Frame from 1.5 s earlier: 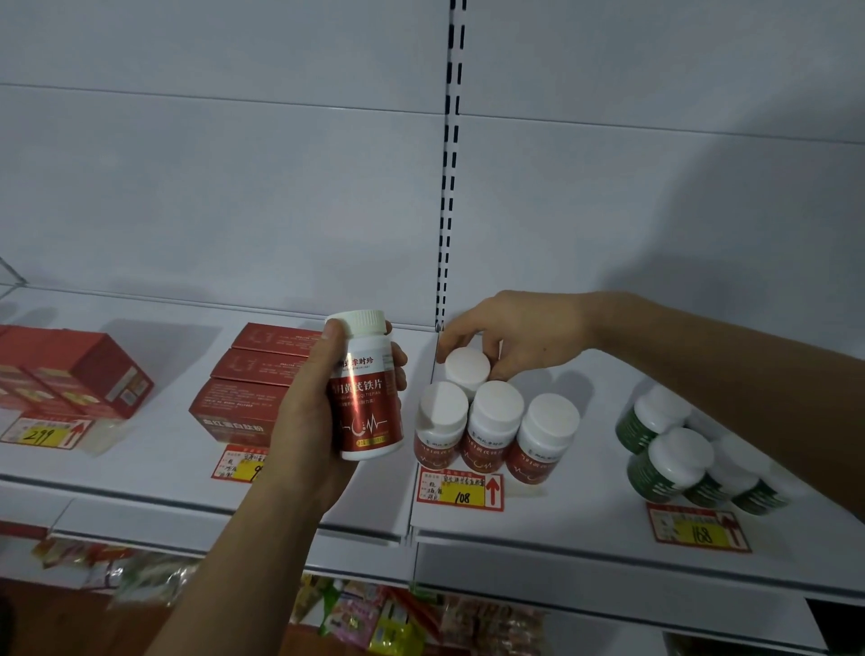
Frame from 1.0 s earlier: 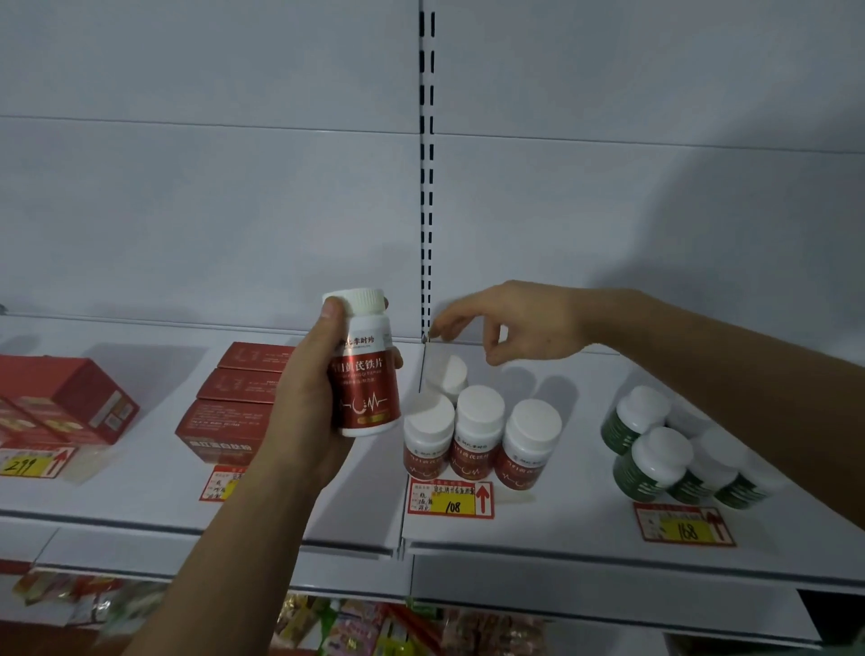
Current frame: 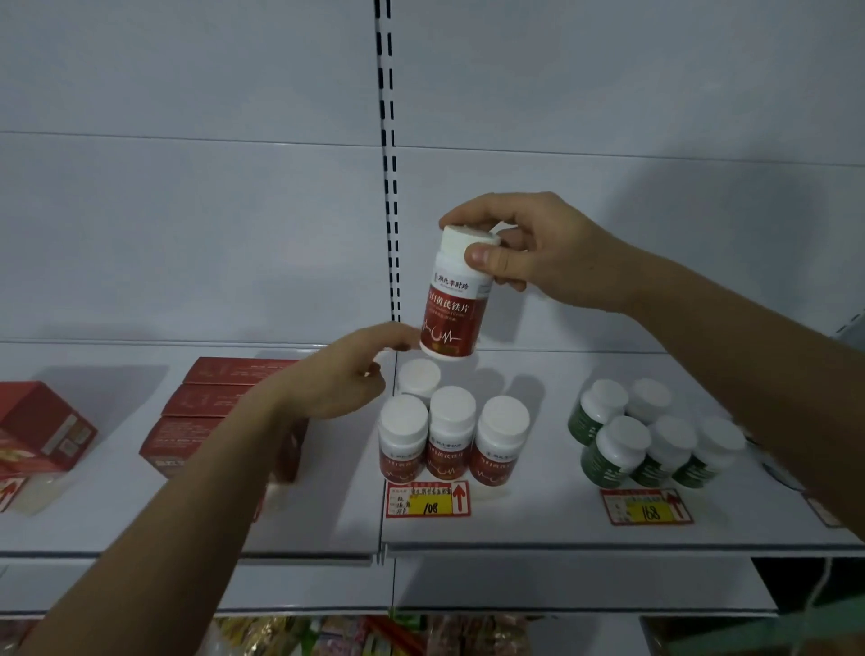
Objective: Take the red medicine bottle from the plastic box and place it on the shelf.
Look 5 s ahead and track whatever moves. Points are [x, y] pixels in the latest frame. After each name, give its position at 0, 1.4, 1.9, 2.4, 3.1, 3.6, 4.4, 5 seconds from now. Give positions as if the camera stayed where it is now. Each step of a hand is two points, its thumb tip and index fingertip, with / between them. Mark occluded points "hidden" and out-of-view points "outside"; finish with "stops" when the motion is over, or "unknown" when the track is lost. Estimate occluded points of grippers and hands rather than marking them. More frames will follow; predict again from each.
white medicine bottle with red label and cream cap: [457, 293] [461, 378] [466, 377] [485, 309] [465, 379] stops
left hand: [370, 376]/[426, 342] [444, 459]/[419, 369] [442, 459]/[420, 373] [444, 461]/[419, 366] [443, 457]/[420, 373] [439, 461]/[416, 377] [438, 466]/[419, 380] [437, 468]/[414, 378]
right hand: [472, 254]/[450, 231] [480, 389]/[440, 360] [474, 392]/[444, 357] [524, 290]/[497, 259] [475, 391]/[443, 358] [481, 393]/[484, 361] [491, 444]/[487, 391] [451, 430]/[442, 372]

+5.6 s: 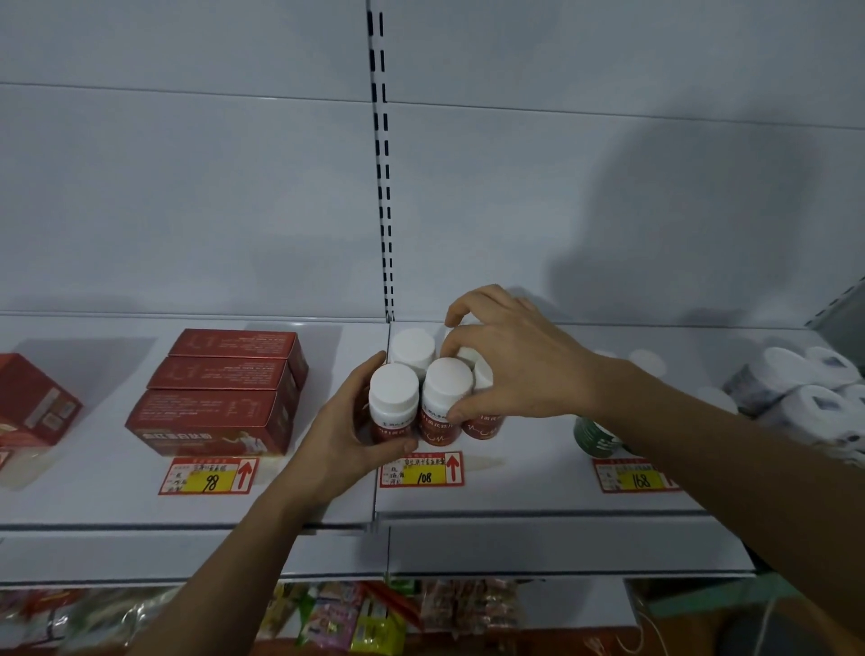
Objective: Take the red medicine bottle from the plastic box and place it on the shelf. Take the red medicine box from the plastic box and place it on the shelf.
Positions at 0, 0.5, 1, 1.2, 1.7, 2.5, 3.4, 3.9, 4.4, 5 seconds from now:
white medicine bottle with red label: [482, 414] [489, 393] [487, 388] [489, 390] [491, 391] [495, 402] [495, 402] hidden hidden hidden
left hand: [413, 445]/[393, 358] [425, 448]/[400, 349] [441, 431]/[419, 345] [443, 434]/[412, 347] [441, 433]/[409, 349] [404, 377]/[391, 330] [95, 343]/[84, 276] outside unknown
right hand: [446, 412]/[443, 354] [474, 419]/[483, 321] [448, 426]/[468, 342] [448, 432]/[467, 346] [450, 433]/[470, 352] [473, 405]/[498, 329] [397, 304]/[376, 263] outside unknown

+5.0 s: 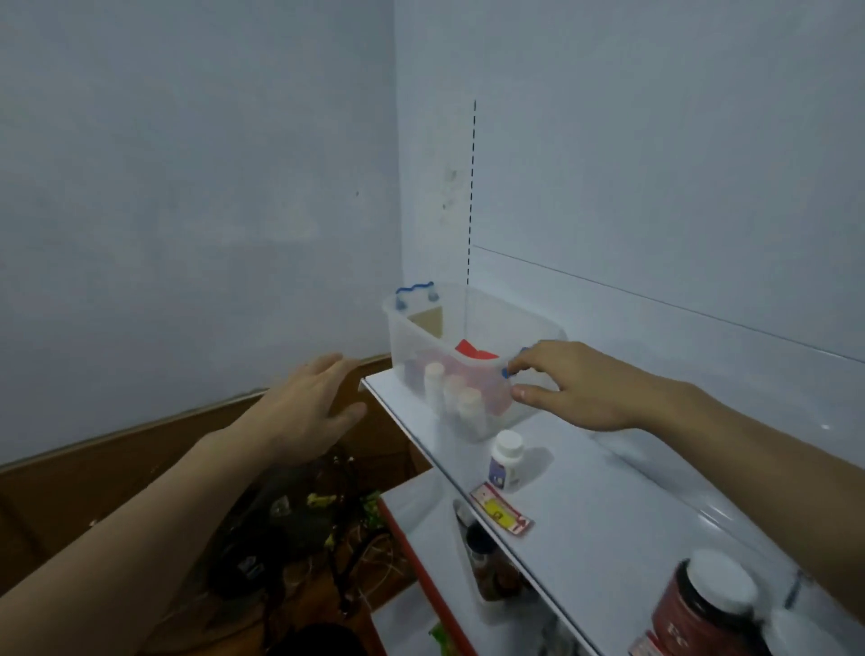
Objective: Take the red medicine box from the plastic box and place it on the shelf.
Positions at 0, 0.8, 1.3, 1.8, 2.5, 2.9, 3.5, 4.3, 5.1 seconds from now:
red medicine box with yellow cartoon: hidden [460, 346] [470, 358] [474, 355] [496, 276] [585, 417] outside outside outside
red medicine box with yellow cartoon: hidden [476, 345] [499, 297] [501, 301] [580, 350] [764, 554] hidden hidden outside
left hand: [369, 400]/[362, 355] [450, 349]/[475, 322] [463, 362]/[472, 362] [465, 368]/[486, 360] [493, 264]/[519, 273] [575, 371]/[632, 399] outside outside outside
right hand: [513, 388]/[507, 371] [480, 356]/[486, 335] [519, 298]/[539, 285] [529, 302]/[555, 296] [646, 345]/[648, 338] outside/[850, 538] unknown

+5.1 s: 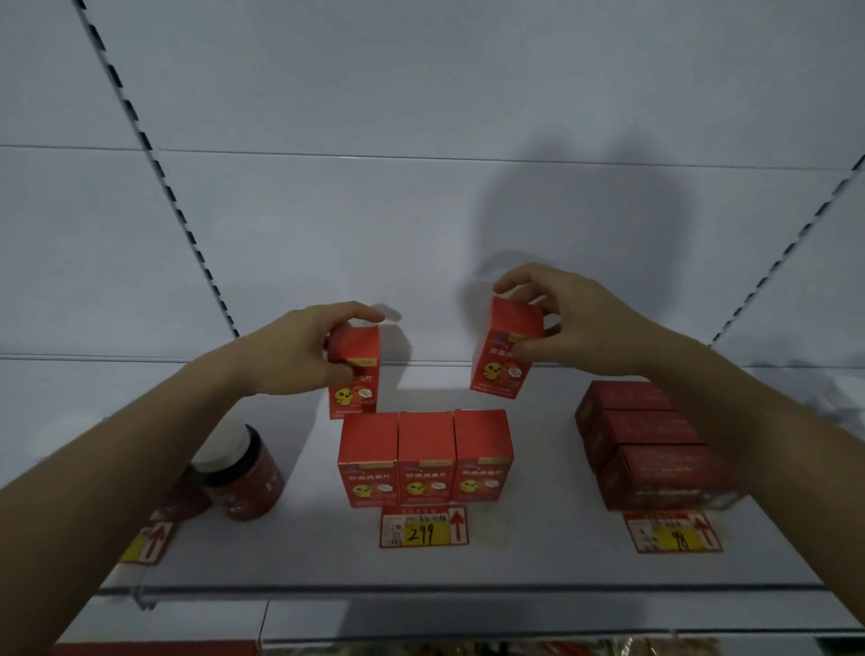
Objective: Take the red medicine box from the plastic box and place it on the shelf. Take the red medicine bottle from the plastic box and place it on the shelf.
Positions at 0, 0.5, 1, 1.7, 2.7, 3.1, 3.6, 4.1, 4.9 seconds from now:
red medicine box with yellow cartoon: [354, 371] [315, 407] [309, 476] [311, 484] [325, 482] [324, 480] [314, 503] [314, 503] hidden
red medicine box with yellow cartoon: [506, 348] [549, 403] [542, 464] [532, 474] [543, 475] [541, 475] [549, 496] hidden hidden
left hand: [357, 376]/[384, 320] [306, 421]/[345, 365] [299, 492]/[332, 426] [343, 479]/[351, 423] [361, 473]/[363, 420] [362, 478]/[362, 421] [305, 353]/[306, 313] outside outside
right hand: [513, 348]/[498, 293] [553, 403]/[518, 344] [548, 464]/[516, 400] [535, 473]/[504, 409] [515, 477]/[508, 416] [515, 478]/[509, 417] [533, 404]/[530, 355] [210, 435]/[207, 368] outside

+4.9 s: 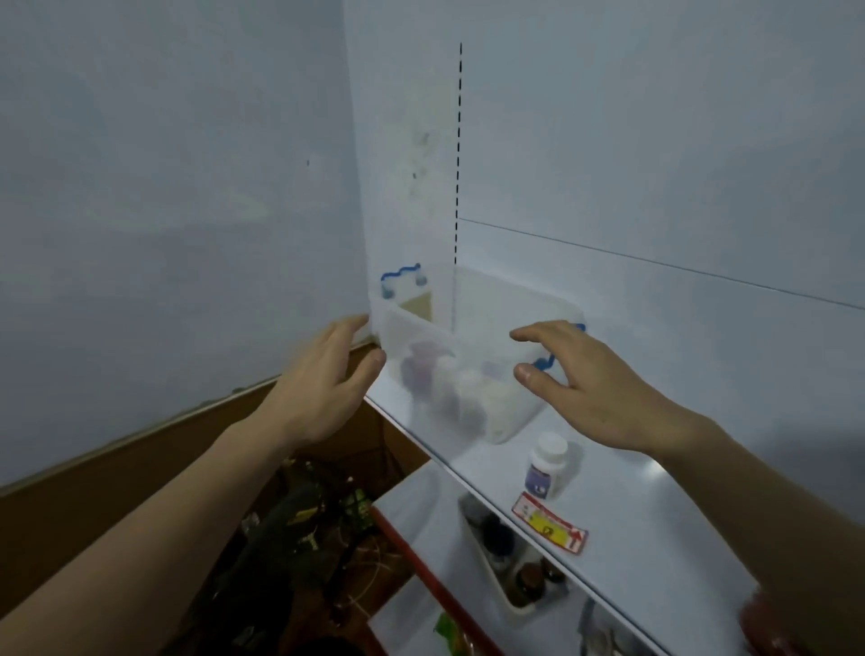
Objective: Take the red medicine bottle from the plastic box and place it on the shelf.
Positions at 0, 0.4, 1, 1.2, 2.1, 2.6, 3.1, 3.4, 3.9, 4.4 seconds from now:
dark Fe bottle with red label and white cap: hidden hidden [440, 351] [444, 362] [431, 285] [416, 251] [467, 220] [554, 247] hidden hidden
white medicine bottle with red label: hidden hidden [424, 347] [424, 347] [424, 347] [443, 324] [550, 263] [676, 350] hidden hidden
left hand: [383, 348]/[368, 312] [407, 299]/[403, 276] [433, 294]/[440, 290] [436, 313]/[443, 306] [444, 299]/[443, 287] [433, 248]/[435, 252] [475, 201]/[495, 215] [559, 207]/[591, 250] unknown
right hand: [518, 368]/[510, 334] [472, 349]/[475, 338] [451, 333]/[441, 326] [460, 371]/[438, 357] [448, 326]/[448, 321] [445, 321]/[448, 307] [564, 246]/[564, 249] [711, 319]/[701, 328] unknown

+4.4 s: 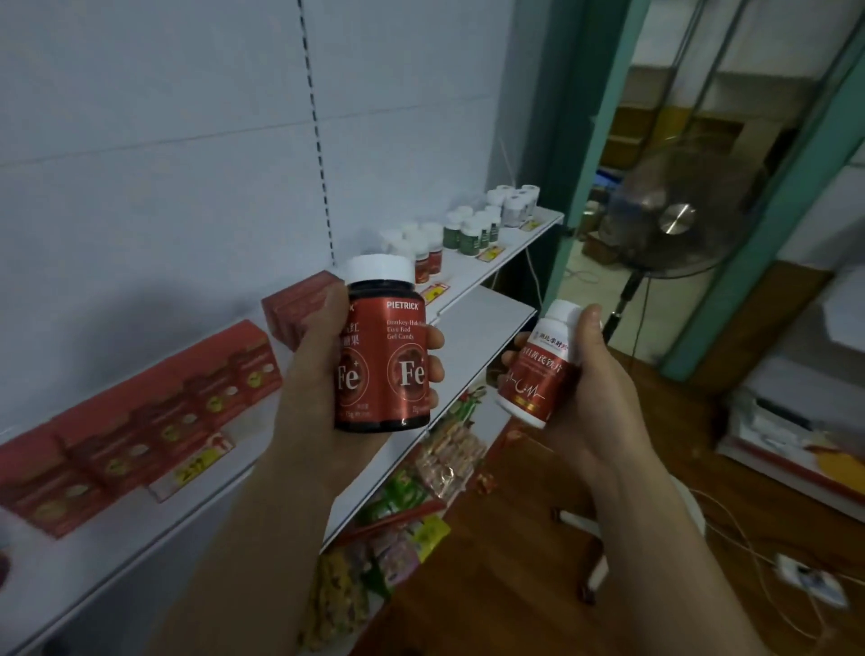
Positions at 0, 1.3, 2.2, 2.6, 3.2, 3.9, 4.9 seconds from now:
dark Fe bottle with red label and white cap: [381, 345] [426, 209] [416, 241] [414, 245] [415, 244] [416, 211] [222, 275]
white medicine bottle with red label: [542, 365] [453, 177] [426, 218] [422, 222] [421, 222] [428, 217] hidden
left hand: [358, 291]/[429, 303] [402, 196]/[405, 204] [390, 236]/[394, 230] [393, 237]/[391, 238] [403, 224]/[383, 243] [396, 202]/[398, 206] [217, 308]/[188, 321]
right hand: [585, 312]/[536, 325] [440, 163]/[434, 163] [423, 225]/[410, 221] [416, 225]/[406, 224] [415, 223]/[406, 225] [413, 191]/[406, 191] [178, 226]/[155, 232]

